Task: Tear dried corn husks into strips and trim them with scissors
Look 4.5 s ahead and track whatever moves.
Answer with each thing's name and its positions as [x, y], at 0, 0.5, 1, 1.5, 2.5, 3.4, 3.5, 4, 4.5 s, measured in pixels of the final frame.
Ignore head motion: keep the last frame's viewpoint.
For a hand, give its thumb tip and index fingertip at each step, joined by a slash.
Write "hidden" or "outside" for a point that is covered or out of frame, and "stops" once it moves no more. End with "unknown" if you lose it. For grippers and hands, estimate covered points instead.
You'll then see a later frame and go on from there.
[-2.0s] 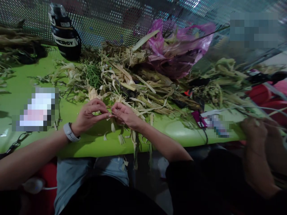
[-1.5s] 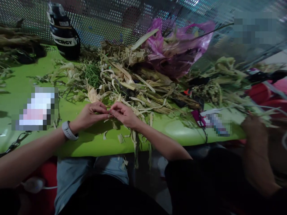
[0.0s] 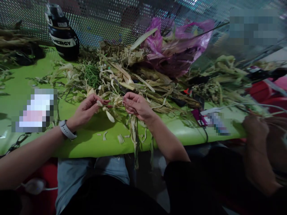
small knotted corn husk bundle: [107, 110] [99, 106] [102, 104] [102, 107] [117, 116] [111, 117] [111, 120] [110, 109] [104, 105]
left hand: [102, 104]/[101, 105] [95, 94]/[89, 97] [99, 101]/[97, 101] [100, 103]/[96, 104] [113, 120]/[116, 113] [109, 114]/[107, 119] [110, 118]/[107, 122] [108, 108]/[108, 108] [104, 103]/[105, 104]
right hand: [124, 99]/[126, 102] [127, 98]/[130, 101] [133, 93]/[136, 99] [127, 95]/[133, 98] [133, 112]/[134, 116] [112, 110]/[113, 108] [111, 113]/[112, 111] [116, 102]/[117, 102] [126, 96]/[127, 93]

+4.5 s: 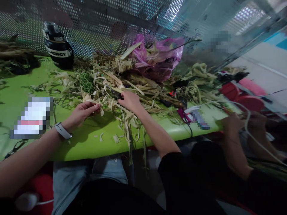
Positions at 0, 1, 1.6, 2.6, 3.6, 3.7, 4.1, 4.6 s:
small knotted corn husk bundle: [100, 109] [88, 105] [89, 101] stops
black-handled scissors: [119, 95] [132, 97] [108, 102] stops
left hand: [100, 106]/[100, 108] [88, 99]/[90, 100] stops
right hand: [120, 100]/[120, 98] [133, 101]/[136, 99] [112, 109]/[115, 104] stops

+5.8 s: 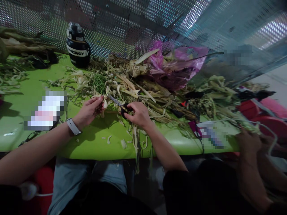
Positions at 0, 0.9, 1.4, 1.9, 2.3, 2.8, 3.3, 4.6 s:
black-handled scissors: [122, 106] [123, 106] [122, 107] [123, 108] [130, 111] [124, 112] [121, 110] [124, 110]
left hand: [105, 98]/[104, 101] [105, 99]/[104, 103] [108, 102]/[107, 107] [109, 103]/[108, 107] [103, 96]/[104, 97] [102, 95]/[103, 95] [104, 96]/[103, 97] [106, 100]/[105, 100]
right hand: [124, 113]/[127, 109] [124, 113]/[127, 109] [124, 114]/[127, 110] [124, 115]/[127, 112] [124, 113]/[128, 113] [129, 113]/[124, 118] [124, 114]/[120, 119] [121, 114]/[126, 113]

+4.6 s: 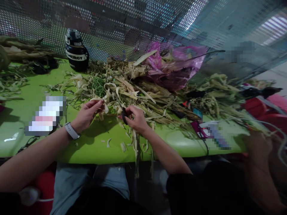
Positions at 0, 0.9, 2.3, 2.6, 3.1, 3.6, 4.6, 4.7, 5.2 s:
small knotted corn husk bundle: [104, 106] [105, 110] [107, 111] [107, 111] [108, 113] [103, 106] [116, 112] [116, 112] [113, 113]
black-handled scissors: [123, 112] [124, 118] [124, 116] [123, 116] [125, 118] [130, 111] [130, 103] [131, 103] [123, 108]
left hand: [103, 103]/[104, 104] [106, 107]/[106, 109] [107, 107]/[107, 110] [107, 106]/[107, 109] [109, 109]/[109, 114] [107, 105]/[106, 104] [112, 111]/[111, 108] [112, 111]/[112, 109] [113, 111]/[112, 111]
right hand: [120, 117]/[125, 116] [118, 121]/[123, 120] [119, 121]/[125, 119] [119, 120]/[125, 119] [119, 122]/[125, 119] [123, 113]/[128, 114] [122, 112]/[129, 101] [123, 114]/[128, 101] [121, 122]/[120, 107]

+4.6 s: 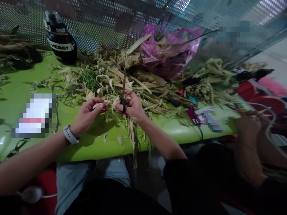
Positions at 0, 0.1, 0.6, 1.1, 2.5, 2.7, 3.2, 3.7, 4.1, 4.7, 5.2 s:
small knotted corn husk bundle: [109, 106] [109, 106] [106, 107] [107, 104] [94, 97] [94, 97] [93, 96] [93, 99] [95, 96] [91, 97] [99, 97]
black-handled scissors: [123, 96] [124, 95] [116, 102] [116, 103] [116, 111] [116, 110] [115, 111] [114, 108] [115, 109] [115, 105] [118, 107]
left hand: [104, 105]/[104, 103] [105, 106]/[105, 103] [105, 105]/[105, 106] [107, 108]/[103, 101] [94, 98]/[91, 95] [94, 98]/[92, 95] [93, 97]/[88, 92] [96, 100]/[92, 94] [96, 99]/[92, 93] [94, 98]/[89, 94] [96, 100]/[96, 97]
right hand: [116, 106]/[122, 93] [116, 107]/[121, 94] [114, 117]/[113, 101] [113, 114]/[113, 100] [111, 119]/[111, 112] [110, 118]/[111, 112] [111, 118]/[111, 112] [110, 117]/[112, 112] [110, 117]/[112, 112] [113, 113]/[114, 109] [120, 110]/[113, 112]

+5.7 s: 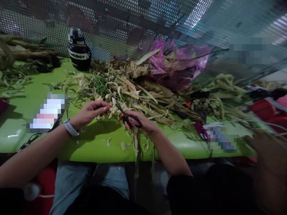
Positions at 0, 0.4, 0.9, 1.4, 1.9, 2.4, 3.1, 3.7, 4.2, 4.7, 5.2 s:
small knotted corn husk bundle: [112, 107] [112, 109] [112, 109] [112, 108] [108, 101] [102, 104] [106, 103] [102, 100] [104, 104] [107, 104] [103, 100]
black-handled scissors: [126, 115] [126, 116] [126, 115] [125, 116] [127, 115] [118, 119] stops
left hand: [109, 109]/[110, 108] [110, 111]/[111, 110] [109, 111]/[111, 110] [108, 110]/[110, 110] [103, 103]/[103, 99] [102, 103]/[102, 97] [103, 105]/[103, 99] [104, 103]/[101, 98] [107, 108]/[102, 104] [108, 108]/[106, 106] [104, 101]/[106, 101]
right hand: [128, 119]/[121, 122] [127, 122]/[122, 123] [126, 122]/[123, 121] [123, 123]/[122, 121] [120, 118]/[121, 112] [118, 126]/[117, 116] [107, 105]/[111, 106] [104, 97]/[107, 100] [105, 100]/[109, 107] [110, 103]/[114, 108] [105, 104]/[107, 103]

